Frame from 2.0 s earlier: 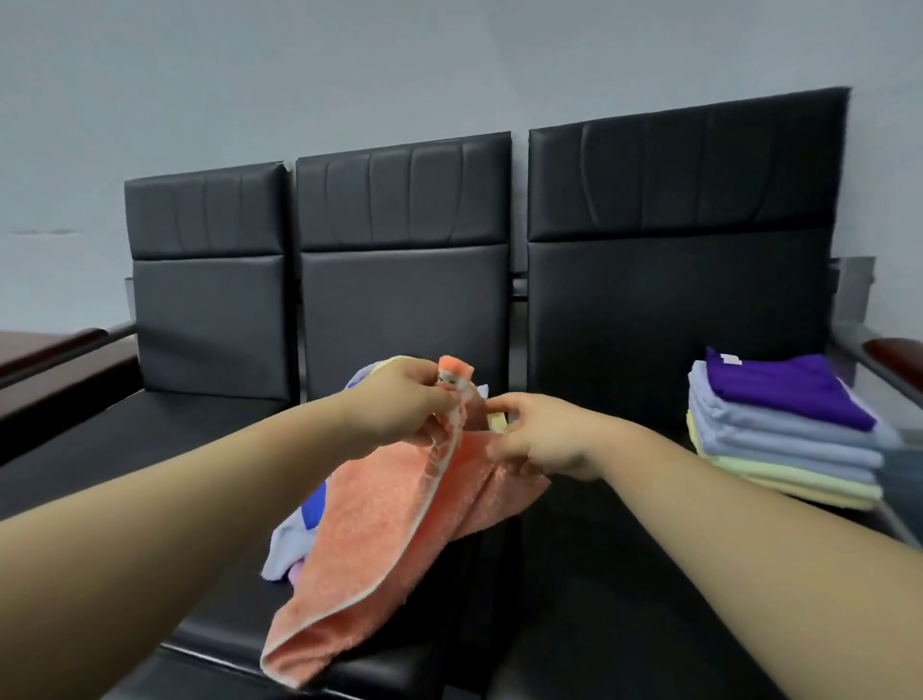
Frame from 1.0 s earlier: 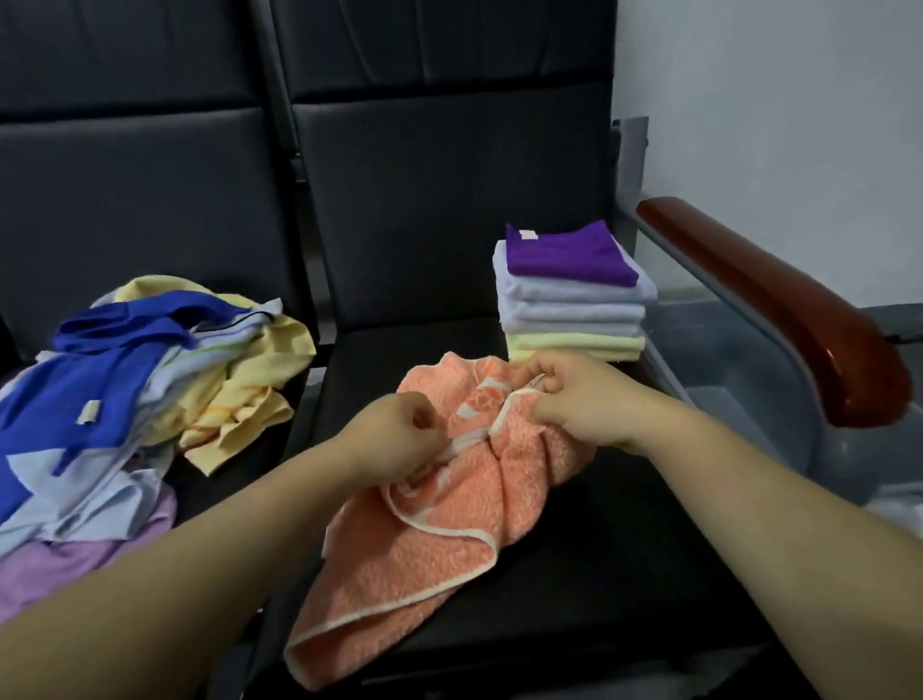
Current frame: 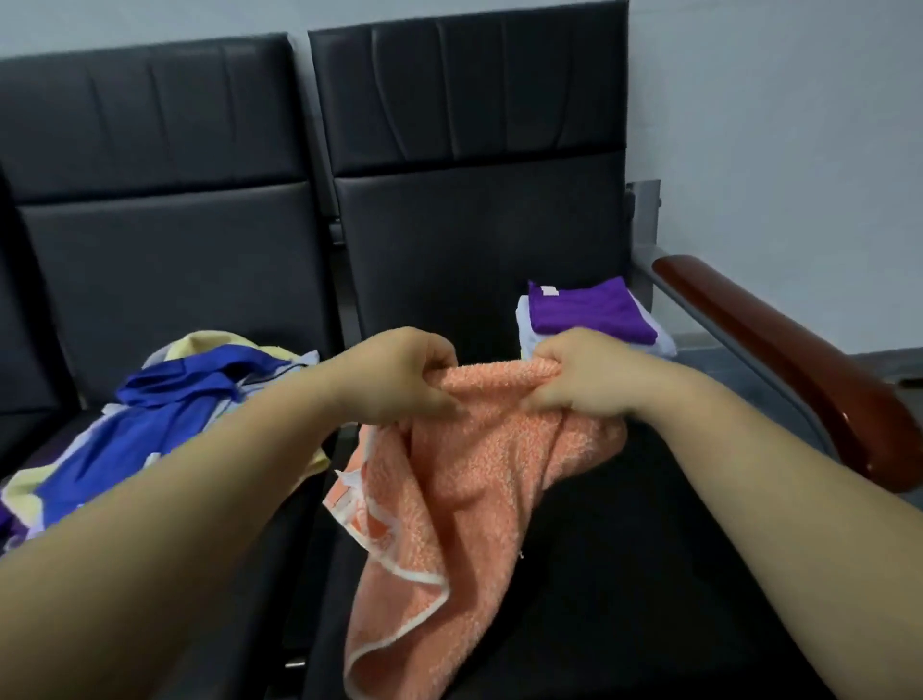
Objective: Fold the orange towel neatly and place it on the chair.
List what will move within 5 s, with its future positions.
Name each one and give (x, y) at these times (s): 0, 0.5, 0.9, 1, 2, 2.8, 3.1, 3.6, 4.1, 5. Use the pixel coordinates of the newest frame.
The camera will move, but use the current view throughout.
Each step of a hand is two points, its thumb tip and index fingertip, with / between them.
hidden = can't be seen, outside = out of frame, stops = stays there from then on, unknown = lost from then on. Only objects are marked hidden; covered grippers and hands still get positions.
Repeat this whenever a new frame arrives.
orange towel: (459, 498) (437, 350) (428, 385) (432, 396) (395, 447) (424, 397) (437, 406) (429, 376) (448, 377) (467, 319)
left hand: (459, 407)/(444, 393) (378, 193)/(374, 192) (383, 221)/(357, 219) (361, 204)/(343, 211) (391, 233)/(391, 244) (388, 148)/(425, 148) (398, 256)/(382, 244) (421, 267)/(436, 230) (413, 287)/(416, 236) (408, 162)/(426, 131)
right hand: (518, 407)/(541, 399) (480, 288)/(508, 269) (505, 226)/(517, 211) (503, 259)/(512, 248) (462, 314)/(477, 296) (486, 309)/(457, 283) (491, 206)/(475, 206) (481, 188)/(491, 182) (482, 188)/(492, 189) (519, 239)/(540, 225)

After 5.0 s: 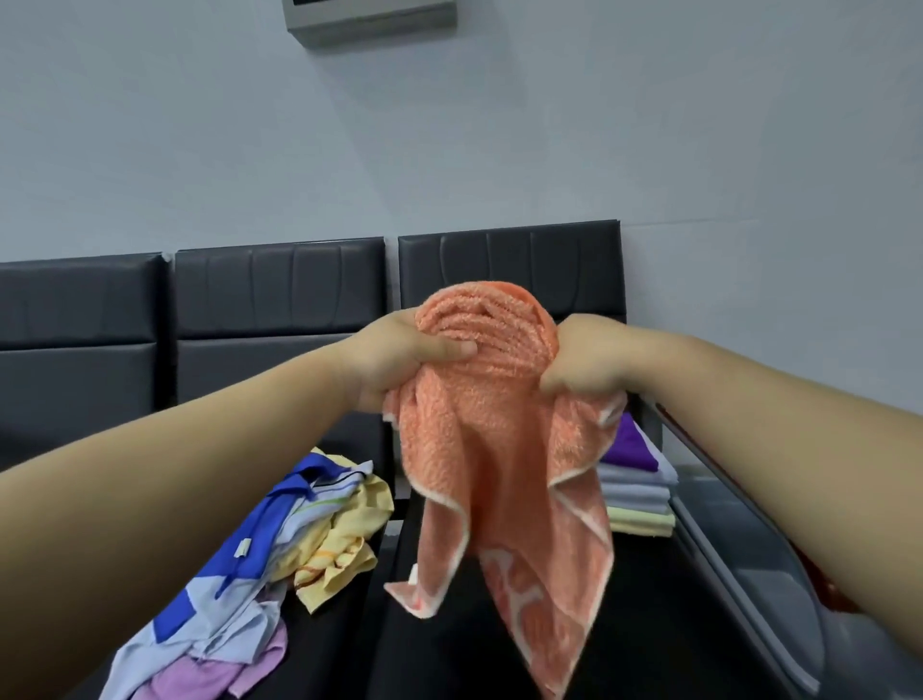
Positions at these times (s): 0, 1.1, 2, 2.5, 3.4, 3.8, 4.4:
orange towel: (505, 447) (471, 416) (478, 615) outside stops
left hand: (476, 360)/(485, 339) (417, 372)/(420, 355) (458, 605)/(438, 598) (428, 648)/(413, 676) (409, 583)/(395, 595) (414, 589)/(402, 591) (407, 583)/(386, 586)
right hand: (538, 398)/(551, 388) (520, 351)/(524, 362) (511, 607)/(512, 567) (517, 657)/(530, 672) (537, 573)/(541, 585) (541, 571)/(541, 573) (540, 583)/(551, 583)

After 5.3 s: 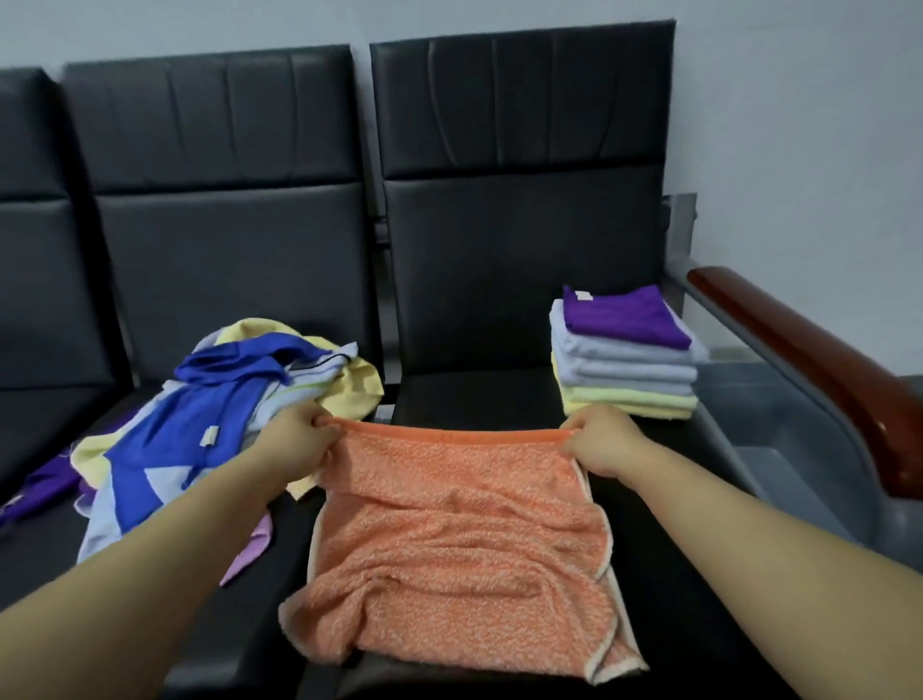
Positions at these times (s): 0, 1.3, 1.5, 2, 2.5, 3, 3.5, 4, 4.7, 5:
orange towel: (461, 546) (465, 492) (470, 508) (478, 517) (493, 524) (491, 517) (503, 515) (507, 509) (524, 505) (524, 499)
left hand: (335, 428)/(329, 438) (328, 473)/(331, 486) (337, 484)/(337, 500) (353, 476)/(357, 488) (375, 443)/(374, 459) (382, 442)/(374, 452) (413, 457)/(397, 437) (518, 481)/(485, 474) (498, 560)/(506, 511) (478, 598)/(514, 553)
right hand: (556, 446)/(565, 446) (586, 481)/(589, 482) (594, 508)/(592, 502) (579, 529)/(577, 518) (607, 460)/(614, 471) (596, 453)/(604, 462) (594, 454)/(613, 435) (567, 502)/(578, 518) (555, 544)/(546, 544) (535, 540)/(536, 549)

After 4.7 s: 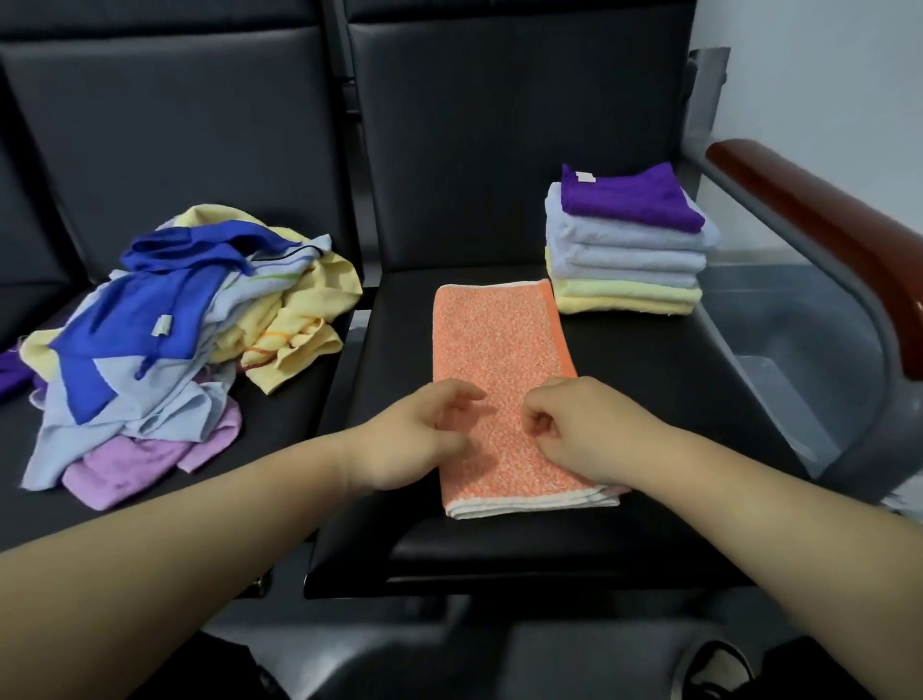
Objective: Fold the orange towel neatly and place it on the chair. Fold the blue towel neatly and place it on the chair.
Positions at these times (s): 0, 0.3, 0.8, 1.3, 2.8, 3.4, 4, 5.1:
orange towel: (505, 397) (506, 385) (497, 357) (484, 430) (485, 394) (596, 185) (603, 220) (634, 197)
left hand: (474, 449)/(486, 403) (451, 484)/(491, 443) (442, 377)/(438, 375) (398, 380)/(412, 392) (420, 346)/(416, 369) (547, 109)/(541, 135) (568, 177)/(542, 182) (129, 292)/(101, 285)
right hand: (536, 437)/(527, 436) (515, 430)/(516, 440) (536, 426)/(553, 432) (532, 386)/(522, 398) (533, 365)/(535, 378) (689, 125)/(690, 150) (686, 171)/(707, 187) (206, 267)/(220, 255)

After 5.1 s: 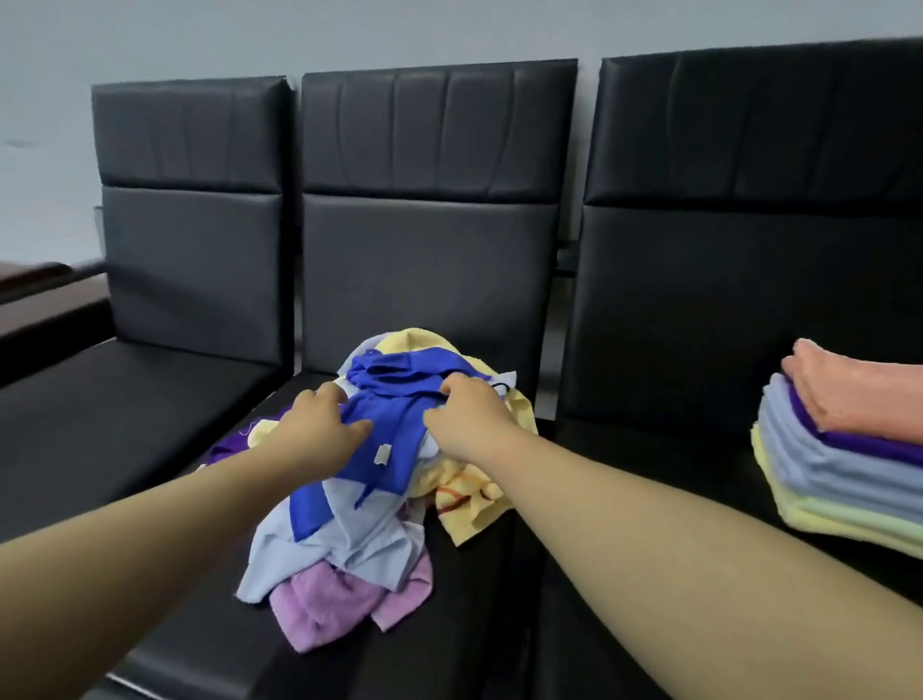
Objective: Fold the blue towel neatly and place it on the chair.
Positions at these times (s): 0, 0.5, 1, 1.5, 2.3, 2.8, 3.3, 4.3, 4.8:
blue towel: (404, 375) (413, 372) (582, 410) (752, 628) (761, 622) (749, 605) (769, 577) (783, 609) (732, 570)
left hand: (367, 418)/(342, 403) (392, 378)/(392, 379) (568, 339)/(546, 361) (693, 529)/(686, 540) (724, 568)/(712, 566) (705, 522)/(706, 537) (648, 523)/(658, 521) (664, 567)/(676, 556) (551, 496)/(549, 503)
right hand: (439, 409)/(445, 394) (443, 382)/(443, 390) (652, 311)/(636, 311) (830, 570)/(834, 587) (798, 532)/(795, 543) (816, 526)/(816, 528) (869, 494)/(867, 497) outside (890, 509)/(884, 508)

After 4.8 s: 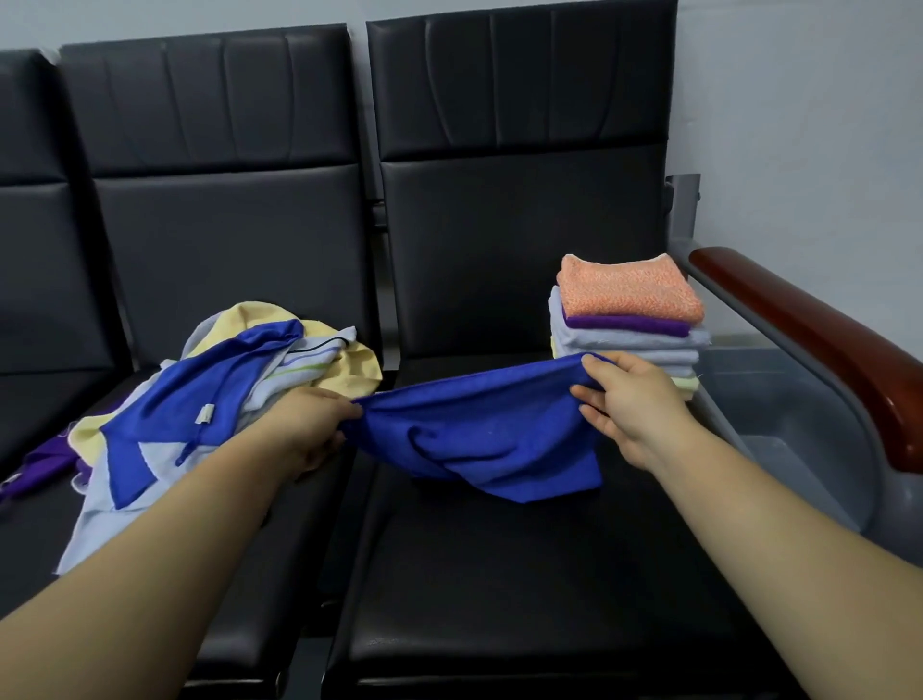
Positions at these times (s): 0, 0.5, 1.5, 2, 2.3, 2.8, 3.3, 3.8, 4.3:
blue towel: (487, 429) (472, 341) (457, 329) (455, 316) (475, 451) (471, 468) (471, 490) (472, 483) (477, 476)
left hand: (356, 412)/(354, 417) (339, 310)/(352, 307) (333, 244)/(337, 253) (314, 275)/(327, 288) (352, 420)/(338, 444) (341, 447)/(348, 456) (345, 435)/(348, 443) (350, 420)/(361, 431) (354, 414)/(356, 436)
right hand: (584, 356)/(578, 357) (591, 290)/(580, 277) (555, 241)/(554, 239) (585, 266)/(572, 265) (586, 426)/(590, 438) (591, 437)/(598, 456) (575, 422)/(570, 434) (569, 416)/(565, 424) (572, 410)/(580, 424)

